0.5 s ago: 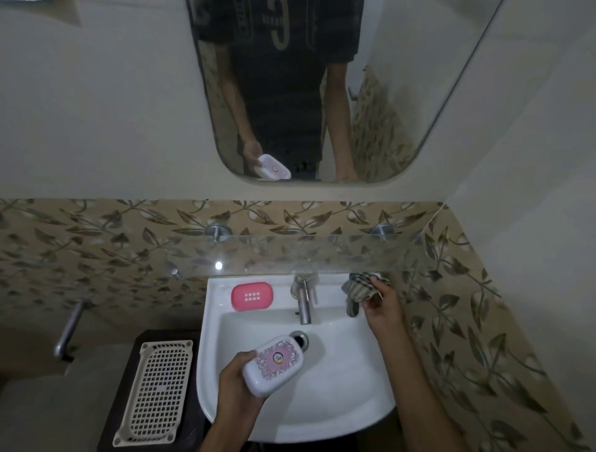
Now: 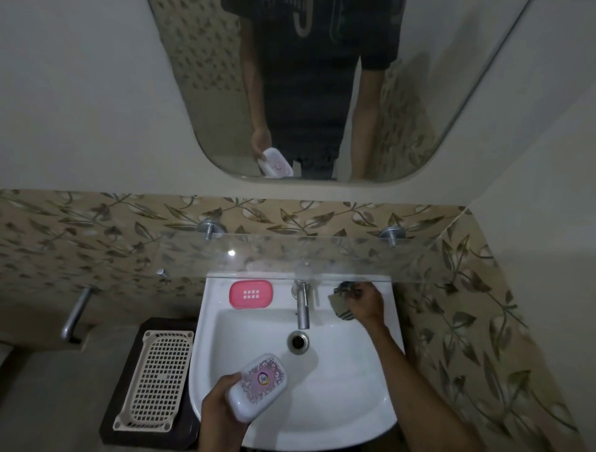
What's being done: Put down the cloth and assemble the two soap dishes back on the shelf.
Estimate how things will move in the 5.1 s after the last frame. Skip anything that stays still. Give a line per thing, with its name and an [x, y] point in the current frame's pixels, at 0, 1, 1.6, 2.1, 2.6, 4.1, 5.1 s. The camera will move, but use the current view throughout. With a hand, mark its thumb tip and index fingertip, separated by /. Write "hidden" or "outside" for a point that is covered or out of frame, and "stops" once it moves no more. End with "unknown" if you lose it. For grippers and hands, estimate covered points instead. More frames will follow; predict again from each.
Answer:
white patterned soap dish: [256, 387] [235, 342] [208, 344] [215, 333] [237, 331] hidden hidden
pink perforated soap dish: [250, 294] [250, 294] [241, 294] [231, 326] [255, 326] [299, 260] [304, 255]
left hand: [245, 375]/[266, 368] [248, 356]/[228, 326] [224, 349]/[220, 331] [230, 336]/[230, 317] [253, 336]/[249, 305] [269, 258]/[284, 244] [250, 294]/[256, 282]
right hand: [351, 293]/[354, 288] [240, 327]/[241, 317] [250, 308]/[245, 275] [227, 333]/[226, 314] [245, 342]/[253, 309] [308, 272]/[325, 246] [365, 317]/[362, 314]

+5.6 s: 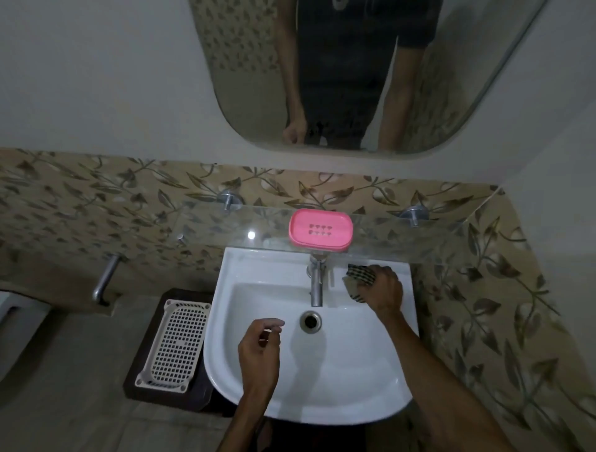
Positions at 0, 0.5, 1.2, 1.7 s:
green checkered cloth: [359, 281] [365, 280] [329, 337] [269, 322]
left hand: [272, 333]/[283, 324] [298, 334]/[306, 329] [311, 363]/[314, 346] [223, 337]/[227, 332]
right hand: [363, 282]/[369, 274] [382, 274]/[375, 271] [346, 301]/[353, 302] [294, 311]/[294, 304]

